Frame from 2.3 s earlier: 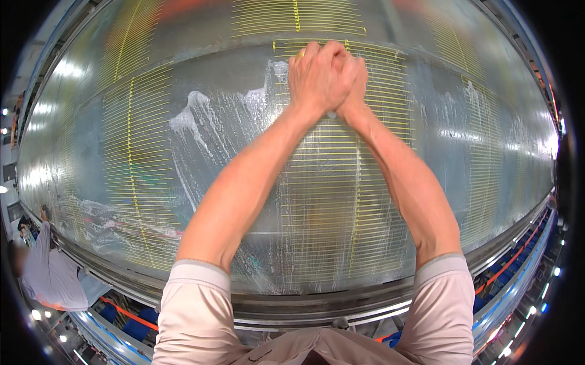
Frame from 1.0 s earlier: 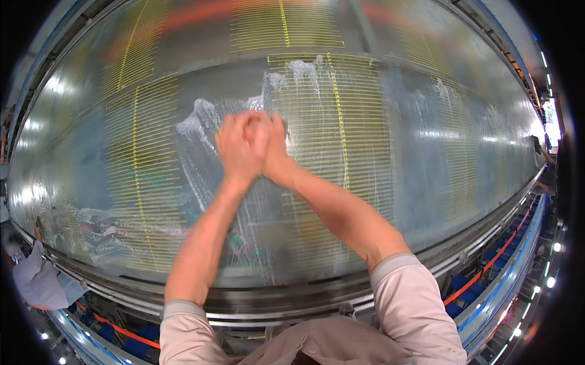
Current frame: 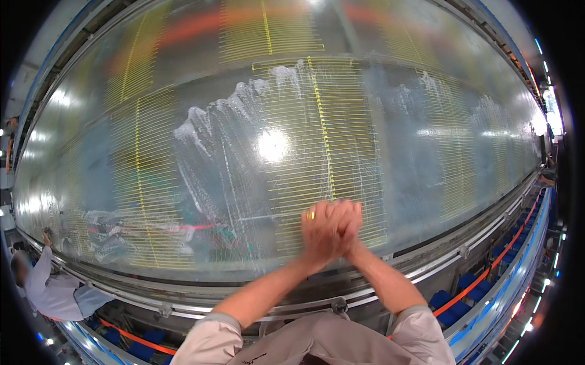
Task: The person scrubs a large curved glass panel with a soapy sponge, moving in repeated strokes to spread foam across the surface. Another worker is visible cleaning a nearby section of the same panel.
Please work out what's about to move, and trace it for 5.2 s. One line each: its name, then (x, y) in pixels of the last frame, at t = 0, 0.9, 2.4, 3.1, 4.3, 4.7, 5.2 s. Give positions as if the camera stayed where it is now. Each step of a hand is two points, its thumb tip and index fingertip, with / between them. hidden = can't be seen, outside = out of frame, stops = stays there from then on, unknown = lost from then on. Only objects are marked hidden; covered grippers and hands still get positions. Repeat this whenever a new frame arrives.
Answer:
scrubbing sponge: (333, 220) (314, 207) (262, 265) (151, 172) (159, 171) (271, 264) (159, 188)
left hand: (352, 219)/(345, 205) (332, 205)/(324, 192) (269, 266)/(253, 254) (145, 162)/(143, 159) (154, 163)/(152, 159) (281, 261)/(258, 250) (156, 179)/(150, 175)
right hand: (319, 217)/(321, 208) (298, 205)/(303, 198) (256, 265)/(258, 261) (148, 177)/(151, 173) (158, 178)/(157, 169) (263, 268)/(259, 258) (159, 197)/(158, 190)

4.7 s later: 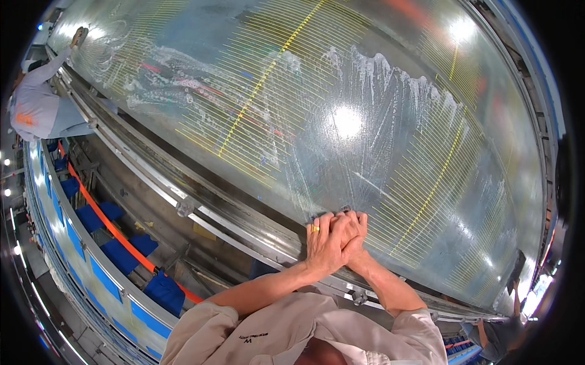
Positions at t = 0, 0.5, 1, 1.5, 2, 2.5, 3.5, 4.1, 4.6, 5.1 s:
scrubbing sponge: (337, 228) (288, 82) (333, 206) (270, 163) (279, 164) (297, 192) (321, 158) (303, 166) (296, 190) (319, 21)
left hand: (358, 233)/(347, 210) (302, 74)/(292, 64) (350, 204)/(339, 184) (278, 157)/(267, 146) (287, 158)/(277, 148) (311, 191)/(297, 175) (340, 156)/(332, 136) (314, 162)/(310, 147) (313, 193)/(309, 174) (329, 9)/(327, 10)
right hand: (318, 226)/(322, 214) (274, 90)/(278, 83) (320, 209)/(323, 198) (258, 173)/(261, 163) (269, 173)/(271, 164) (288, 203)/(290, 193) (311, 163)/(316, 153) (291, 161)/(294, 151) (283, 184)/(290, 180) (306, 21)/(311, 17)

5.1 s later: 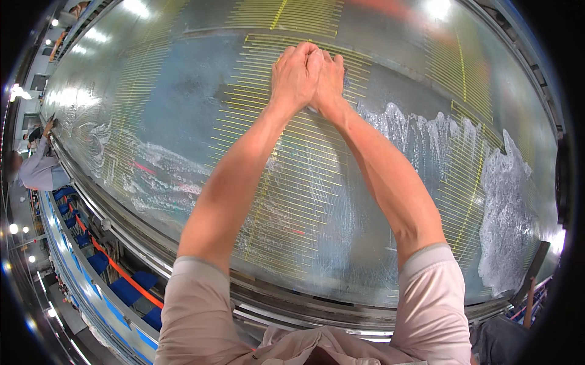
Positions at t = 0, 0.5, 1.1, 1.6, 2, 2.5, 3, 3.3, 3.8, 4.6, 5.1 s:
scrubbing sponge: (310, 73) (297, 232) (285, 149) (286, 104) (256, 263) (248, 141) (250, 193) (252, 263) (279, 91) (229, 248) (241, 115)
left hand: (318, 58)/(315, 56) (306, 233)/(304, 215) (295, 140)/(296, 132) (289, 90)/(292, 86) (259, 265)/(262, 250) (247, 132)/(254, 123) (255, 192)/(259, 181) (252, 267)/(257, 255) (283, 81)/(289, 76) (229, 249)/(233, 236) (242, 107)/(249, 101)
right hand: (294, 76)/(298, 68) (283, 225)/(289, 217) (275, 144)/(283, 137) (274, 103)/(282, 94) (249, 253)/(254, 247) (237, 141)/(245, 135) (239, 188)/(245, 179) (242, 252)/(249, 249) (267, 94)/(276, 89) (222, 240)/(228, 235) (234, 117)/(242, 110)

